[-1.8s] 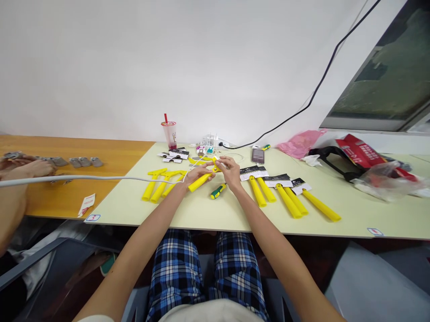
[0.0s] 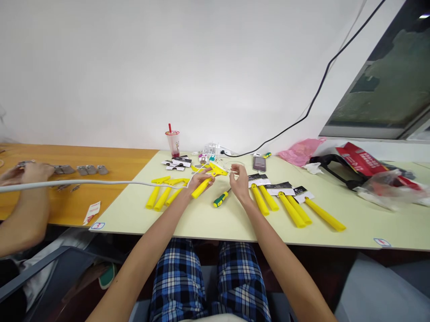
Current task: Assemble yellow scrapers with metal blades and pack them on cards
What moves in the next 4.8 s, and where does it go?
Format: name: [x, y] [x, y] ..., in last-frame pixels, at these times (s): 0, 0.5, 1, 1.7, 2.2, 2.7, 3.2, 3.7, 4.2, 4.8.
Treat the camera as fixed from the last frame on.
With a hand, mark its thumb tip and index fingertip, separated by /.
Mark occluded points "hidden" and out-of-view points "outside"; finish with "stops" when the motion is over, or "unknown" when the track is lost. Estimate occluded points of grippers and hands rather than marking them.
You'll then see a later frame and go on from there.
green and yellow screwdriver: [222, 198] [217, 197] [232, 156] [227, 157] [224, 155] [225, 157] [224, 155] [226, 155] [228, 156] [230, 158]
right hand: [230, 172]/[230, 168] [222, 198]/[213, 197] [230, 157]/[237, 151] [223, 159]/[230, 152] [220, 156]/[223, 145] [221, 155]/[224, 150] [219, 154]/[222, 148] [220, 153]/[225, 149] [223, 154]/[226, 148] [224, 155]/[230, 148]

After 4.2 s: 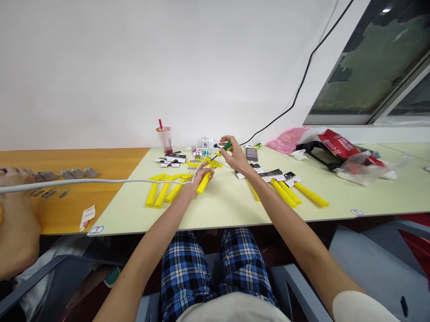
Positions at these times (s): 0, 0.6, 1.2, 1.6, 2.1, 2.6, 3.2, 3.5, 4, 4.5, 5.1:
yellow scraper: [207, 176] [208, 176] [209, 180] [209, 181] [209, 180] [208, 178] [188, 167] [185, 167] [189, 167] [191, 169] [202, 175]
green and yellow screwdriver: [224, 148] [226, 150] [226, 155] [227, 156] [227, 156] [227, 156] [217, 164] [210, 168] [212, 168] [219, 163] [232, 157]
left hand: [213, 170]/[209, 161] [213, 170]/[208, 162] [216, 175]/[212, 168] [216, 174]/[212, 169] [215, 174]/[211, 169] [214, 172]/[210, 167] [191, 159]/[185, 153] [187, 159]/[180, 152] [192, 159]/[187, 154] [195, 160]/[188, 156] [207, 169]/[203, 166]
right hand: [219, 147]/[221, 140] [220, 148]/[225, 141] [221, 154]/[229, 142] [221, 156]/[230, 142] [223, 157]/[232, 141] [223, 157]/[233, 143] [212, 166]/[220, 153] [204, 172]/[211, 161] [205, 171]/[213, 161] [213, 164]/[223, 155] [227, 156]/[240, 148]

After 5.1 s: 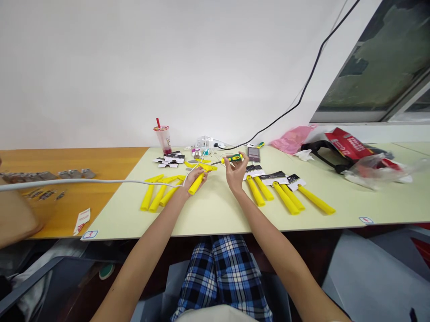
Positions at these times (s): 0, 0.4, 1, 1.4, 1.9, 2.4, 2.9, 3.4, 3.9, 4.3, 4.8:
right hand: [225, 158]/[239, 150] [225, 158]/[237, 150] [225, 158]/[236, 150] [225, 157]/[237, 150] [229, 155]/[242, 153] [227, 156]/[241, 151] [224, 158]/[234, 147] [223, 159]/[231, 146] [224, 158]/[233, 149] [223, 160]/[230, 153] [224, 159]/[230, 153]

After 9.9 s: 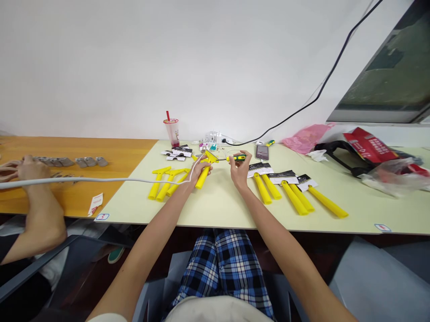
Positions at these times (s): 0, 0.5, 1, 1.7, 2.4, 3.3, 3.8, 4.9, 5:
green and yellow screwdriver: [234, 158] [234, 157] [233, 157] [232, 157] [233, 157] [233, 157] [234, 157] [241, 155] [245, 154]
right hand: [230, 156]/[240, 150] [229, 157]/[239, 149] [229, 157]/[239, 150] [228, 157]/[237, 150] [228, 156]/[238, 151] [228, 156]/[238, 151] [228, 156]/[238, 150] [237, 154]/[249, 147] [242, 152]/[254, 147]

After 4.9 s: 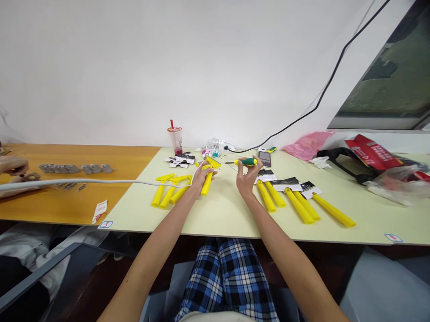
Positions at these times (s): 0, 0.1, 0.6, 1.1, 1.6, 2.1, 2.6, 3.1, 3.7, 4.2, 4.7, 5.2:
yellow scraper: [209, 176] [207, 175] [205, 176] [205, 176] [205, 173] [208, 175] [205, 178] [206, 176] [202, 173] [208, 176] [200, 163] [202, 159]
green and yellow screwdriver: [244, 162] [248, 161] [238, 167] [236, 169] [235, 170] [235, 170] [233, 170] [196, 141] [206, 140] [235, 147] [236, 189] [233, 191]
black and white packaging card: hidden hidden hidden hidden hidden hidden hidden [185, 155] [196, 138] [219, 135] [226, 180] [225, 179]
left hand: [215, 169]/[209, 162] [213, 168]/[207, 161] [210, 169]/[209, 158] [209, 170]/[209, 158] [209, 164]/[207, 159] [210, 164]/[216, 158] [207, 168]/[215, 159] [205, 165]/[211, 159] [200, 164]/[204, 160] [208, 163]/[212, 163] [195, 154]/[195, 156] [196, 153]/[197, 151]
right hand: [240, 161]/[252, 154] [245, 159]/[257, 155] [237, 161]/[246, 158] [234, 162]/[238, 159] [233, 162]/[237, 160] [233, 163]/[236, 160] [233, 161]/[238, 162] [192, 150]/[197, 146] [199, 145]/[203, 144] [232, 146]/[226, 143] [244, 189]/[231, 180] [240, 191]/[226, 178]

